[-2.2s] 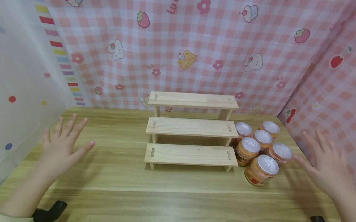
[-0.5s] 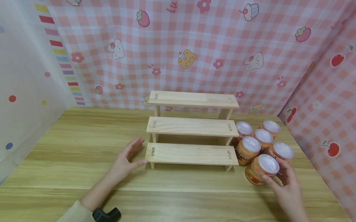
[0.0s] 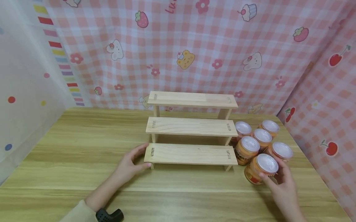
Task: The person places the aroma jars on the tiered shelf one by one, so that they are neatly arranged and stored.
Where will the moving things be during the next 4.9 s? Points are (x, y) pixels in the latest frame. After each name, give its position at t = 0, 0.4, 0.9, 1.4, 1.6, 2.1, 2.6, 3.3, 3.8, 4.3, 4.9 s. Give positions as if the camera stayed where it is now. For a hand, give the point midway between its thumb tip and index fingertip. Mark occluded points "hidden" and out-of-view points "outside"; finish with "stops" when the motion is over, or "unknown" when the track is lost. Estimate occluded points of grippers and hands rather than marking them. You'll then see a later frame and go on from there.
orange aroma jar with white lid: (261, 169) (259, 169) (256, 170) (255, 167) (252, 163) (239, 150) (223, 131) (198, 99) (186, 85) (181, 82) (177, 83)
right hand: (262, 162) (260, 162) (257, 163) (255, 159) (253, 155) (240, 141) (223, 123) (198, 89) (186, 75) (180, 72) (176, 73)

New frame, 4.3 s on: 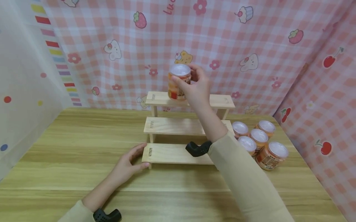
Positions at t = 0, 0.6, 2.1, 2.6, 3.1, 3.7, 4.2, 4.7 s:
right hand: (178, 72) (174, 74) (191, 102) (205, 125) (227, 139) (259, 146) (274, 147) (274, 148)

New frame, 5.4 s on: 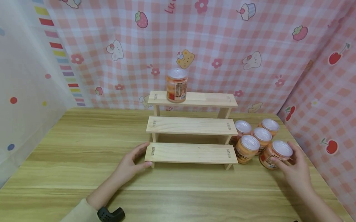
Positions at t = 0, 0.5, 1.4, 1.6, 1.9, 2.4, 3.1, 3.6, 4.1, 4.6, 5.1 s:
orange aroma jar with white lid: (276, 154) (278, 156) (281, 149) (276, 146) (268, 138) (253, 124) (228, 104) (219, 89) (213, 84) (208, 87) (209, 87)
right hand: (275, 148) (277, 149) (278, 141) (273, 138) (265, 132) (250, 117) (226, 95) (217, 81) (211, 76) (208, 77) (207, 78)

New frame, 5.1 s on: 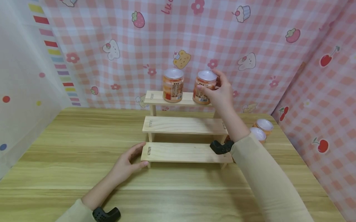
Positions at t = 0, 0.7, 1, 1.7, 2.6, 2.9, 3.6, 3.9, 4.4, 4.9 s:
orange aroma jar with white lid: (239, 149) (239, 149) (239, 149) (239, 149) (239, 149) (239, 149) (240, 148) (240, 148) (241, 149) (245, 154)
right hand: (203, 78) (211, 88) (216, 100) (238, 122) (244, 143) (243, 144) (242, 142) (242, 142) (243, 143) (247, 146)

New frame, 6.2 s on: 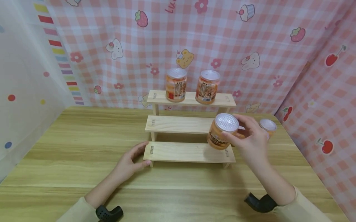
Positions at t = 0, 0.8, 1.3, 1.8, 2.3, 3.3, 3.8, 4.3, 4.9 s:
orange aroma jar with white lid: (222, 131) (188, 118) (177, 112) stops
right hand: (224, 123) (188, 109) (178, 104) (176, 105) (177, 106) (202, 118) (229, 129) (252, 135) (260, 136)

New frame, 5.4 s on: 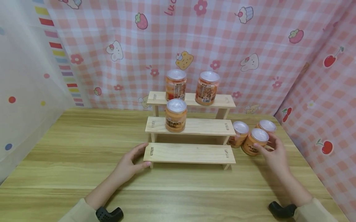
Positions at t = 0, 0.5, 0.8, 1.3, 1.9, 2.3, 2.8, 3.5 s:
orange aroma jar with white lid: (255, 142) (255, 142) (255, 142) (258, 143) (260, 139) (249, 133) (235, 126) (214, 116)
right hand: (256, 136) (255, 135) (254, 136) (257, 137) (259, 133) (247, 127) (233, 118) (213, 109)

